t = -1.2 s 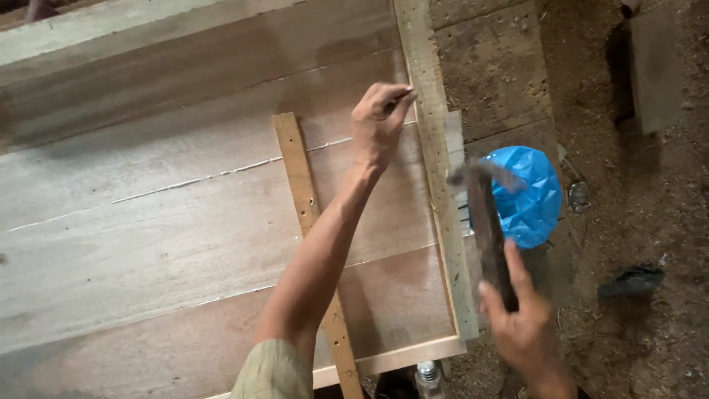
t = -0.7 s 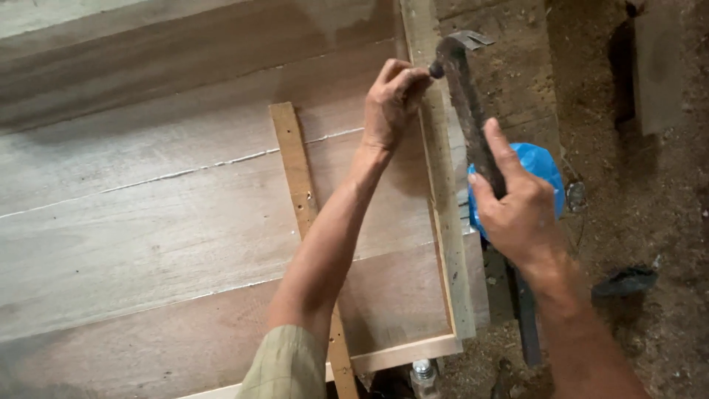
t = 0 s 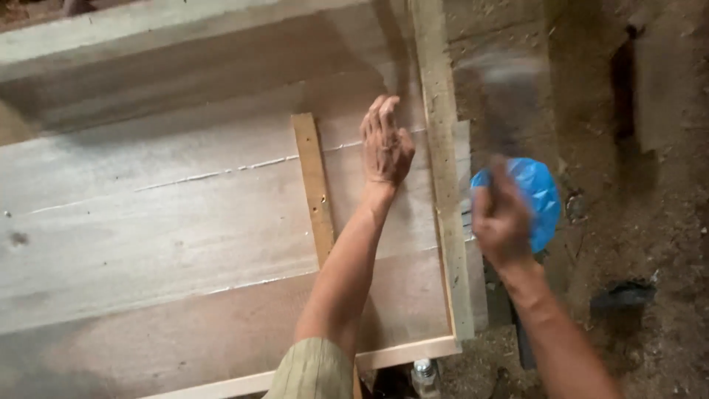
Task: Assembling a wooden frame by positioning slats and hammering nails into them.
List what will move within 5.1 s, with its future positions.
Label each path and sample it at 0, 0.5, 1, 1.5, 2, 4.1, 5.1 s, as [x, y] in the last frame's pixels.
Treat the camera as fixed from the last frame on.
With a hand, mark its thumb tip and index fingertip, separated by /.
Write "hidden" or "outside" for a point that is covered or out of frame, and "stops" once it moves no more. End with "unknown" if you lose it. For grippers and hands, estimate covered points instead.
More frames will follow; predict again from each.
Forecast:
claw hammer with dark handle: [501, 139] [474, 109] [461, 142] [486, 261] [416, 338] outside [525, 384]
small metal nail: hidden hidden hidden hidden hidden [392, 330] [461, 317]
left hand: [398, 133]/[398, 99] [400, 135]/[400, 102] [402, 134]/[399, 102] [370, 204]/[375, 184] [280, 287]/[288, 283] [378, 336]/[390, 317] [460, 320]/[458, 314]
right hand: [481, 188]/[505, 152] [480, 168]/[499, 135] [469, 188]/[486, 155] [466, 318]/[492, 296] outside/[438, 342] outside outside

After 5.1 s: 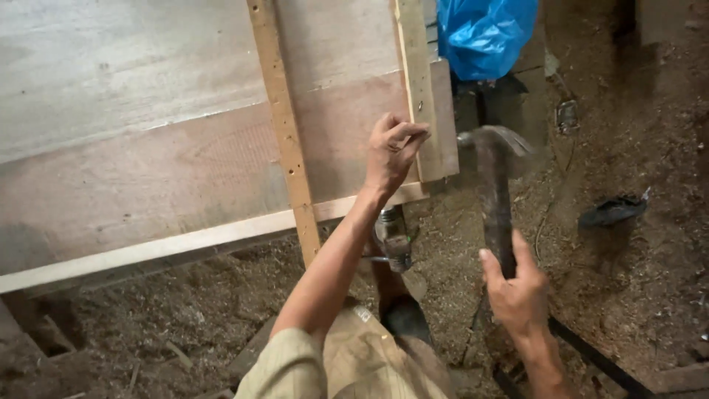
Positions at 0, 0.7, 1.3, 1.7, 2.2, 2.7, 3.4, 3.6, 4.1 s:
claw hammer with dark handle: [496, 194] [640, 229] [472, 160] [514, 161] [473, 184] [503, 241] [437, 106] [449, 123] [369, 238]
orange-brown wooden slat with holes: [285, 120] [285, 120] [285, 120] [285, 120] [285, 120] [285, 120] [285, 120] [285, 120] [269, 91]
left hand: [427, 135]/[425, 130] [380, 142]/[384, 115] [376, 143]/[373, 114] [371, 142]/[375, 117] [375, 142]/[377, 113] [318, 155]/[271, 129] [310, 165]/[273, 140] [312, 166]/[270, 142] [251, 206]/[213, 171]
right hand: [485, 257]/[500, 234] [527, 243]/[552, 237] [471, 213]/[480, 199] [489, 219]/[505, 208] [464, 232]/[471, 228] [479, 277]/[483, 290] [439, 151]/[453, 145] [440, 184]/[447, 189] [359, 297]/[365, 283]

